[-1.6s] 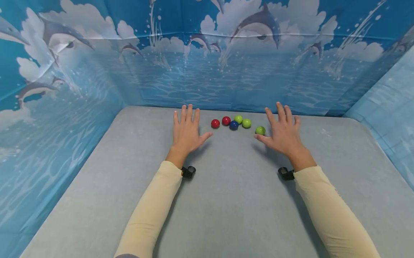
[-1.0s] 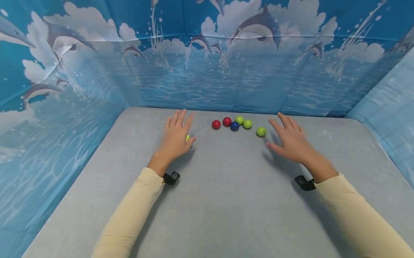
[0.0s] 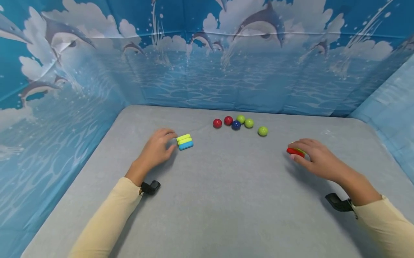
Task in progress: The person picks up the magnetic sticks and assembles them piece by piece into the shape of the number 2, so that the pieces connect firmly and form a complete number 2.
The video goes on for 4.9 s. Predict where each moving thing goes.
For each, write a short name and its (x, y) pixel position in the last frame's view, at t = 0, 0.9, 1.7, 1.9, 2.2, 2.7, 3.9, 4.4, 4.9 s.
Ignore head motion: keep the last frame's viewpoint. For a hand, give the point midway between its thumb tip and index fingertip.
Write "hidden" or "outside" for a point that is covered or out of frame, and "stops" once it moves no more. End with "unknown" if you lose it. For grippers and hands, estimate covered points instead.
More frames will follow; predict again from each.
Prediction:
blue magnetic stick: (186, 145) (186, 146) (193, 149) (202, 150) (223, 149) (229, 150) stops
green magnetic ball: (263, 131) (263, 131) (263, 131) (263, 131) (263, 131) (263, 131) (264, 133) (263, 136) (257, 142)
left hand: (183, 142) (192, 149) (200, 150) (209, 150) (228, 149) (236, 149) stops
right hand: (296, 154) (285, 152) (283, 152) (280, 151) (272, 150) (271, 147) (270, 132) (268, 136) (262, 141)

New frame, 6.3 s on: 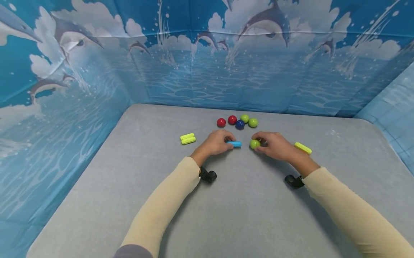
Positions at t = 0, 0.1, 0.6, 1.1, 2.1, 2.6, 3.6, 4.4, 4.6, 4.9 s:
blue magnetic stick: (234, 144) (235, 144) (238, 144) (240, 145) stops
left hand: (241, 144) (242, 143) (245, 144) (247, 145) (249, 145) (249, 145) (227, 121) stops

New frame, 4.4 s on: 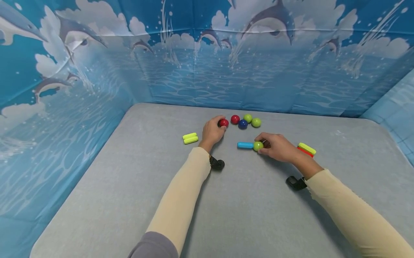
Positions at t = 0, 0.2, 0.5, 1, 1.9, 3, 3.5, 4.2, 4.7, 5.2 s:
red magnetic ball: (224, 123) (224, 124) (223, 124) (216, 138) (211, 144) (226, 144) (230, 145) stops
left hand: (232, 121) (232, 122) (230, 123) (225, 138) (219, 145) (234, 144) (239, 144) stops

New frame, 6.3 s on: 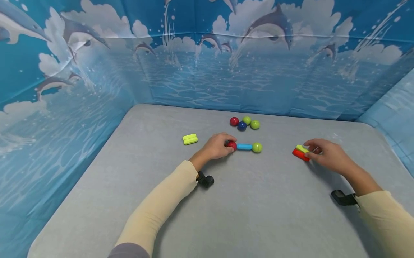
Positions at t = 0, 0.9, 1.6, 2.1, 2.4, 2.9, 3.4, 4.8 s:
yellow-green magnetic stick: (304, 150) (304, 150) (291, 152) (268, 153) (264, 155) (262, 154) stops
left hand: (241, 145) (259, 145) stops
right hand: (311, 151) (312, 150) (295, 149) (273, 151) (270, 151) (268, 151) stops

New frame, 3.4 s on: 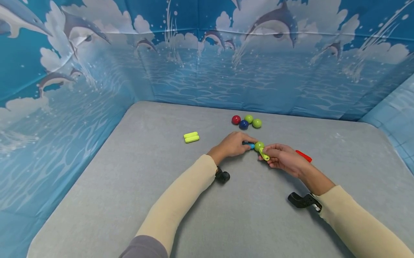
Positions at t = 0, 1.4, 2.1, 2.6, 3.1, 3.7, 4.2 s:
right hand: (269, 150) (267, 150) (266, 150) (266, 149) (275, 139) (265, 123) (267, 125)

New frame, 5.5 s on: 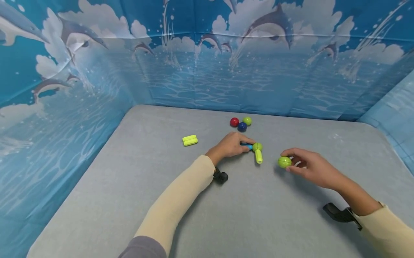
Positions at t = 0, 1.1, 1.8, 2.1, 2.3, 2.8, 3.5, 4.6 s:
green magnetic ball: (285, 162) (274, 171) (261, 170) (261, 168) (261, 167) (262, 169) (261, 166) (259, 165)
right hand: (289, 163) (280, 172) (267, 172) (267, 169) (267, 169) (267, 170) (267, 167) (265, 166)

